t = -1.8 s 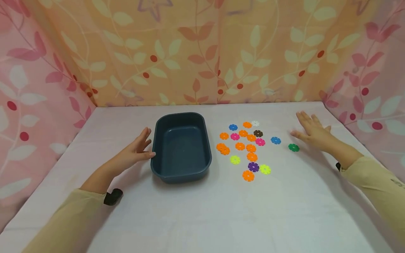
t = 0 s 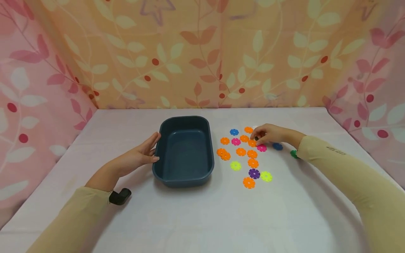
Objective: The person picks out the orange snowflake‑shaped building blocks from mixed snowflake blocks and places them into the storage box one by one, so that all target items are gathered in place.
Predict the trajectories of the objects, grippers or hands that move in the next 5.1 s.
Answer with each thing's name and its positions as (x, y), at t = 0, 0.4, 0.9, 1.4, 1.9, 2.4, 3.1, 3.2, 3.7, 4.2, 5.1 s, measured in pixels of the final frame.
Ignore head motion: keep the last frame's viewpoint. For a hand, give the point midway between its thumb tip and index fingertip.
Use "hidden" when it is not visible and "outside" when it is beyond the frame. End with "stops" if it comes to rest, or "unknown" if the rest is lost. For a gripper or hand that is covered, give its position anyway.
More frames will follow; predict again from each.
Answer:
orange snowflake block: (252, 143) (252, 143) (252, 142) (246, 132) (233, 128) (207, 137) (184, 148) (181, 151) (173, 167) (173, 174) (170, 175)
right hand: (253, 142) (254, 143) (254, 141) (247, 130) (235, 126) (209, 133) (185, 146) (182, 147) (173, 165) (173, 171) (171, 167)

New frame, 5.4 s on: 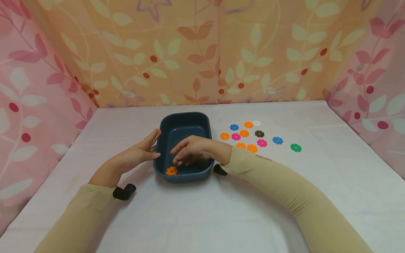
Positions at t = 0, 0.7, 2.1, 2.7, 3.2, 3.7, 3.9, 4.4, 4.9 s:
orange snowflake block: (248, 178) (248, 178) (248, 178) (248, 178) (248, 178) (248, 178) (249, 177) (251, 176) (246, 165)
right hand: (172, 157) (190, 136) (235, 149) (245, 161) (249, 176) (248, 178) (249, 178) (252, 175) (244, 165)

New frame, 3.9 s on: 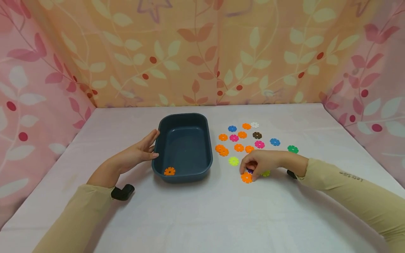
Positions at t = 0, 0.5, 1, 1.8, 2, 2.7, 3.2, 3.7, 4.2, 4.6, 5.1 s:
orange snowflake block: (247, 178) (249, 176) (243, 166) (215, 146) (207, 144) (185, 154) (184, 163) (185, 169) stops
right hand: (246, 179) (249, 176) (242, 166) (214, 143) (206, 142) (184, 151) (180, 159) (179, 163) (177, 160) (173, 151) (185, 140)

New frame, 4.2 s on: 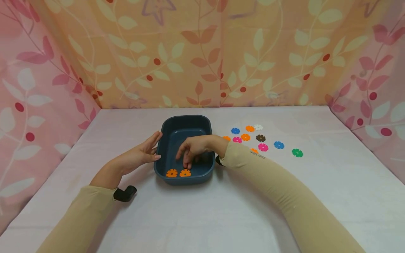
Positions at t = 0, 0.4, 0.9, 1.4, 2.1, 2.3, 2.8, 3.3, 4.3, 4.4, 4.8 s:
right hand: (179, 162) (176, 152) (188, 142) (209, 140) (232, 145) (239, 148) (251, 155) (253, 161) (254, 162) (255, 161) (253, 156)

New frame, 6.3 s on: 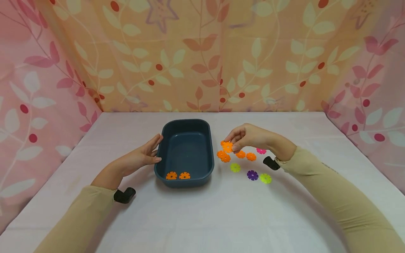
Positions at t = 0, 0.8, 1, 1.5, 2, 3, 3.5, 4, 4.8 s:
orange snowflake block: (228, 147) (201, 148) (198, 152) (195, 164) (197, 172) stops
right hand: (228, 146) (201, 148) (197, 151) (193, 162) (193, 169) (187, 164) (186, 147) (206, 139) (235, 140)

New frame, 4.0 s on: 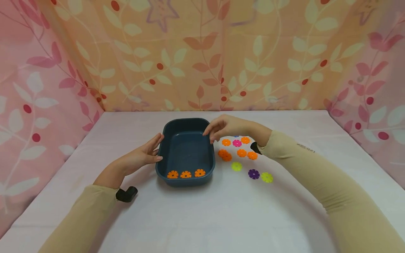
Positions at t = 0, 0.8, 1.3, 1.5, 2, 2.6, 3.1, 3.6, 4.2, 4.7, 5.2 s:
orange snowflake block: (252, 155) (252, 155) (252, 155) (252, 155) (252, 155) (252, 155) (249, 154) (248, 154) (245, 155) (234, 146) (217, 136)
right hand: (207, 138) (236, 139) (250, 144) (253, 146) (252, 154) (253, 155) (253, 156) (254, 156) (252, 154) (245, 143) (229, 135)

